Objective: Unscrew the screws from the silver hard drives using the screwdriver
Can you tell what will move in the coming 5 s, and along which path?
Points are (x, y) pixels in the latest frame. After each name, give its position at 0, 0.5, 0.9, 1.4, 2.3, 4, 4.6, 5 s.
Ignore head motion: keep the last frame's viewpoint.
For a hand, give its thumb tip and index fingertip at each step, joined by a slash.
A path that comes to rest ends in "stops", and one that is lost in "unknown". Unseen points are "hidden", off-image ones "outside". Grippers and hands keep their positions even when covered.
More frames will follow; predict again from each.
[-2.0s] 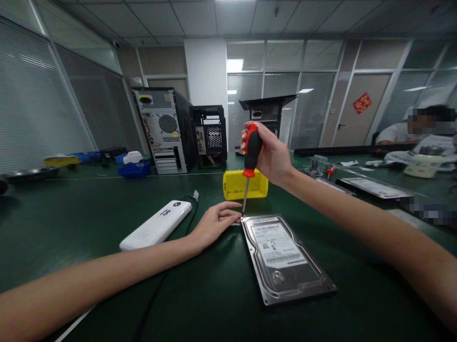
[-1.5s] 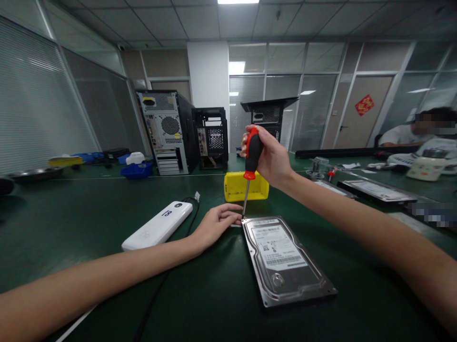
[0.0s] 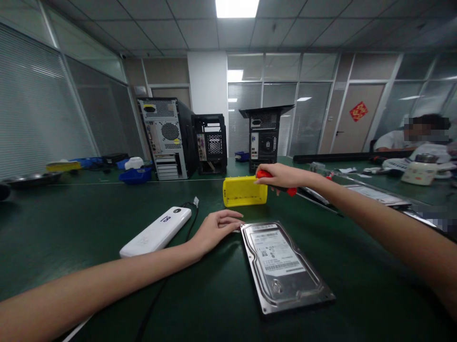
red and black screwdriver: (287, 189) (301, 211) (301, 215) (301, 217) (301, 219) (301, 219) (300, 216) (297, 187)
right hand: (255, 182)/(259, 180) (272, 208)/(272, 205) (275, 210)/(275, 207) (276, 210)/(276, 206) (265, 199)/(265, 194) (264, 204)/(265, 198) (280, 208)/(282, 200) (286, 181)/(271, 169)

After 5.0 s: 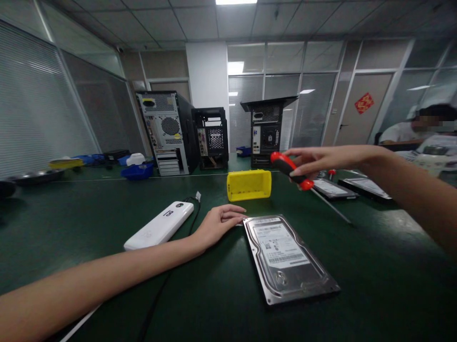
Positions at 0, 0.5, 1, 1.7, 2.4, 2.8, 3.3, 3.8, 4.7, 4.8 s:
red and black screwdriver: (301, 181) (258, 165) (256, 169) (248, 169) stops
left hand: (243, 219)/(247, 212) (243, 218)/(246, 212) (243, 219)/(246, 212) (243, 217)/(244, 206) (243, 217)/(242, 201) (244, 217)/(243, 202) stops
right hand: (290, 174)/(274, 163) (263, 156)/(260, 138) (258, 163)/(256, 142) (247, 160)/(240, 138) (247, 157)/(242, 135) (246, 160)/(240, 137) (245, 161)/(240, 138) (244, 160)/(240, 137) (245, 161)/(241, 139) (245, 162)/(241, 141)

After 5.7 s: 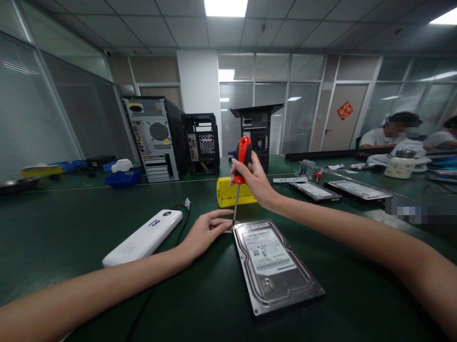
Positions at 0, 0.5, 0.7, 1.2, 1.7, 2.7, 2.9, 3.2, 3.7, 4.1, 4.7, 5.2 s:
red and black screwdriver: (240, 175) (240, 175) (240, 175) (238, 174) (236, 174) (237, 174) (237, 174) (242, 172) (242, 173) (242, 174) (253, 157) (258, 154)
right hand: (233, 162)/(240, 158) (233, 163)/(241, 156) (234, 164)/(241, 155) (235, 158)/(237, 158) (228, 163)/(237, 152) (228, 164)/(240, 134) (230, 162)/(243, 130) (234, 155)/(242, 129) (236, 143)/(239, 149) (241, 140)/(237, 145) (261, 118)/(257, 124) (267, 114)/(263, 120)

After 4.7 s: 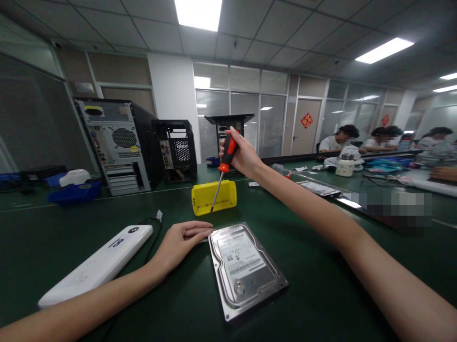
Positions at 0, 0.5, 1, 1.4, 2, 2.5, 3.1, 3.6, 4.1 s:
red and black screwdriver: (225, 164) (229, 162) (234, 157) (234, 157) (235, 157) (235, 157) (236, 156) stops
right hand: (230, 129)/(226, 134) (235, 125)/(231, 130) (239, 119)/(236, 126) (240, 119)/(236, 125) (241, 118)/(237, 124) (238, 119)/(236, 126) (241, 117)/(237, 125) stops

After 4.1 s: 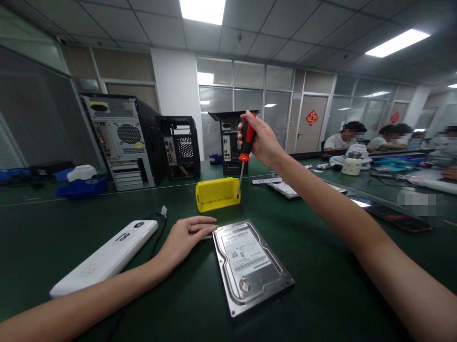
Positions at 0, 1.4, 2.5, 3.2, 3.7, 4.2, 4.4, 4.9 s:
red and black screwdriver: (245, 153) (245, 154) (227, 173) (219, 178) (218, 179) (215, 180) (211, 181) (208, 182)
right hand: (248, 112)/(242, 119) (247, 115)/(241, 121) (225, 126)/(229, 134) (218, 136)/(221, 143) (216, 136)/(219, 143) (212, 140)/(213, 144) (208, 154)/(200, 139) (193, 159)/(196, 148)

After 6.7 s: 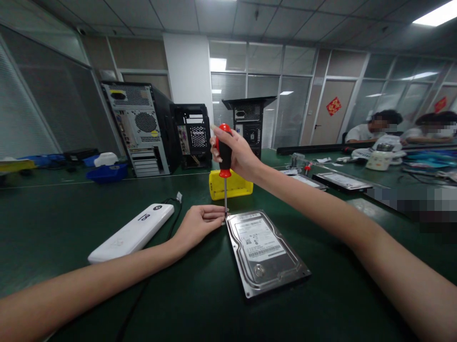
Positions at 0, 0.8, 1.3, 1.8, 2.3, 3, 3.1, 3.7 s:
right hand: (213, 128)/(217, 138) (224, 125)/(211, 135) (220, 128)/(222, 140) (221, 123)/(217, 133) (223, 124)/(217, 134) (220, 126)/(211, 134) (222, 126)/(210, 131) (218, 128)/(216, 135)

